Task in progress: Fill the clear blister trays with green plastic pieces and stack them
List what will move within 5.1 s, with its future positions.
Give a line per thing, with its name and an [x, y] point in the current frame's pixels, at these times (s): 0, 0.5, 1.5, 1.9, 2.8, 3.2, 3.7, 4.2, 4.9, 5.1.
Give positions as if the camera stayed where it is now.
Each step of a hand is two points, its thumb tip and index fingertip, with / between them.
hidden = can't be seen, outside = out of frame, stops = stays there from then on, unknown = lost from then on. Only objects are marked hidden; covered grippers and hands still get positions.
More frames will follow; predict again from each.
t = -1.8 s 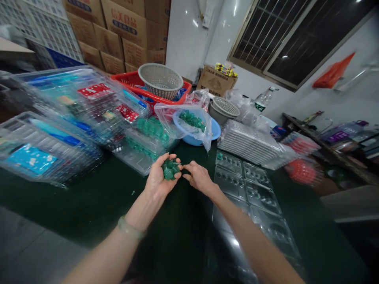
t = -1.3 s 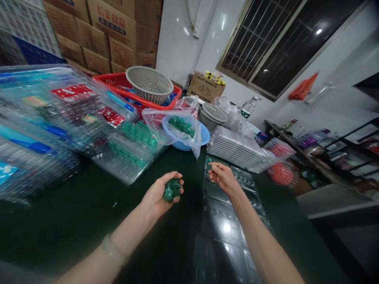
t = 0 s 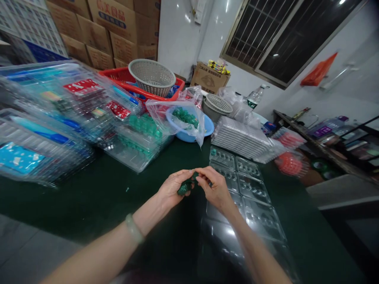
handful of green plastic pieces: [185, 187] [185, 189] [186, 186] [186, 186] [188, 193] [188, 195] [192, 197] [188, 196] [188, 191] [188, 191]
small green plastic piece: [195, 175] [197, 179] [217, 153] stops
small green plastic piece: hidden hidden hidden hidden [197, 181] [205, 180] [203, 185] [206, 178] [223, 154] [223, 154]
left hand: [193, 172]/[192, 173] [195, 175]/[196, 178] [190, 172]/[197, 174] [188, 166]/[195, 176] [197, 179]/[199, 182] [197, 179]/[198, 179] [203, 182]/[202, 189] [198, 181]/[199, 185] [195, 174]/[199, 180] [194, 174]/[198, 180]
right hand: [200, 177]/[193, 171] [199, 183]/[197, 177] [218, 152]/[218, 152] [208, 160]/[209, 153] [201, 186]/[200, 180] [209, 182]/[209, 178] [207, 185]/[206, 181] [212, 177]/[210, 173] [225, 153]/[223, 152] [224, 152]/[222, 152]

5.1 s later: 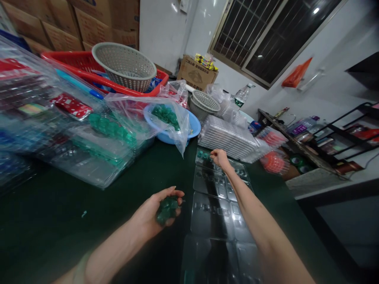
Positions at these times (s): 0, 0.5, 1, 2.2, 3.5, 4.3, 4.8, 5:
handful of green plastic pieces: [167, 210] [167, 208] [169, 210] [170, 215] [169, 219] [169, 207] [169, 209] [172, 213]
small green plastic piece: hidden hidden hidden [182, 198] [184, 204] [215, 158] [215, 162] [215, 163]
left hand: [176, 187]/[181, 194] [174, 185]/[181, 191] [170, 183]/[178, 194] [182, 195]/[185, 195] [184, 199]/[183, 201] [176, 192]/[182, 190] [172, 185]/[183, 189] [174, 186]/[185, 195]
right hand: [212, 155]/[210, 155] [210, 155]/[210, 157] [176, 204]/[172, 196] [186, 197]/[186, 197] [186, 207]/[183, 201] [216, 159]/[215, 157] [206, 170]/[205, 163] [183, 207]/[176, 199]

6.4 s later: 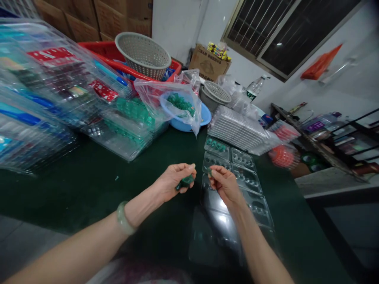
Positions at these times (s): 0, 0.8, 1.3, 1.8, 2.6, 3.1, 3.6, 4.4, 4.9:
handful of green plastic pieces: [185, 182] [188, 186] [187, 185] [187, 189] [190, 196] [186, 188] [185, 190] [184, 180] [186, 184]
small green plastic piece: [209, 171] [199, 179] [200, 176] [201, 180] [204, 183] [230, 149] [226, 149] [229, 150] [229, 150]
left hand: [194, 167]/[193, 173] [200, 180]/[198, 183] [201, 177]/[197, 179] [200, 180]/[198, 180] [204, 184]/[202, 192] [199, 176]/[198, 182] [198, 177]/[198, 183] [185, 163]/[191, 170] [191, 166]/[195, 175]
right hand: [213, 171]/[212, 169] [201, 179]/[197, 180] [205, 177]/[201, 180] [204, 186]/[201, 176] [209, 183]/[206, 179] [230, 148]/[229, 146] [228, 150]/[225, 148] [198, 180]/[193, 172] [197, 179]/[194, 176]

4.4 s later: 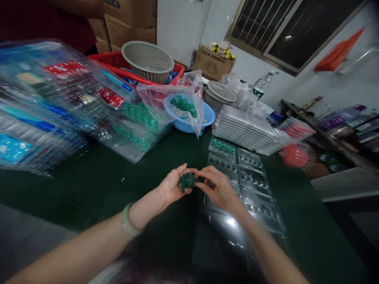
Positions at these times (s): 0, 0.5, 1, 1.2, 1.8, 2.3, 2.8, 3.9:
handful of green plastic pieces: [187, 181] [190, 185] [190, 182] [192, 182] [190, 182] [190, 182] [189, 185] [180, 189]
small green plastic piece: hidden hidden [202, 177] [203, 177] [203, 176] [204, 179] [197, 181] [191, 183]
clear plastic bag: [177, 106] [177, 106] [177, 106] [177, 106] [177, 106] [177, 106] [177, 106] [176, 86]
left hand: [188, 164]/[194, 171] [194, 167]/[198, 176] [202, 179]/[202, 175] [204, 180]/[202, 177] [203, 179]/[200, 179] [202, 180]/[199, 182] [197, 179]/[195, 179] [188, 181]/[189, 181]
right hand: [201, 181]/[196, 173] [200, 180]/[198, 177] [204, 176]/[200, 177] [205, 176]/[200, 177] [205, 181]/[205, 180] [204, 183]/[210, 183] [205, 165]/[212, 154] [204, 83]/[201, 99]

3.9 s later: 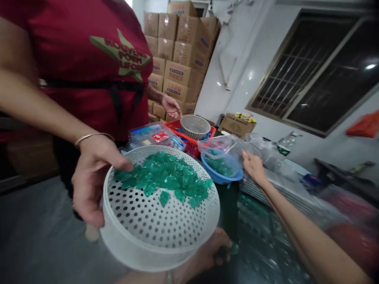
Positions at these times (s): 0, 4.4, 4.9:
clump of translucent green pieces: hidden [237, 152] [186, 192]
left hand: [231, 244]/[232, 245] [148, 150]/[149, 145] unknown
right hand: [245, 152]/[241, 161] [228, 146]/[226, 141] [188, 172]/[186, 173]

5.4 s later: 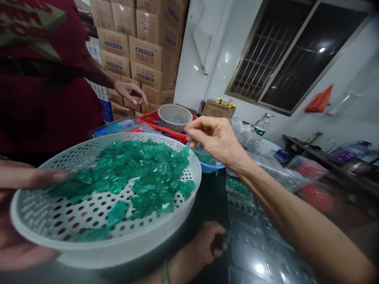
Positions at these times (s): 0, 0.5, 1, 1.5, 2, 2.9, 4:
handful of green plastic pieces: [217, 237] [218, 236] [232, 239] [235, 256] [222, 232] [224, 236] [224, 239]
small green plastic piece: [228, 227] [230, 226] [251, 233] [256, 257] [276, 221] [239, 201] [238, 200]
right hand: [190, 131]/[185, 135] [233, 141]/[226, 140] [253, 243]/[249, 228] [256, 265]/[251, 254] [279, 220]/[274, 217] [239, 199]/[236, 197] [240, 200]/[236, 198]

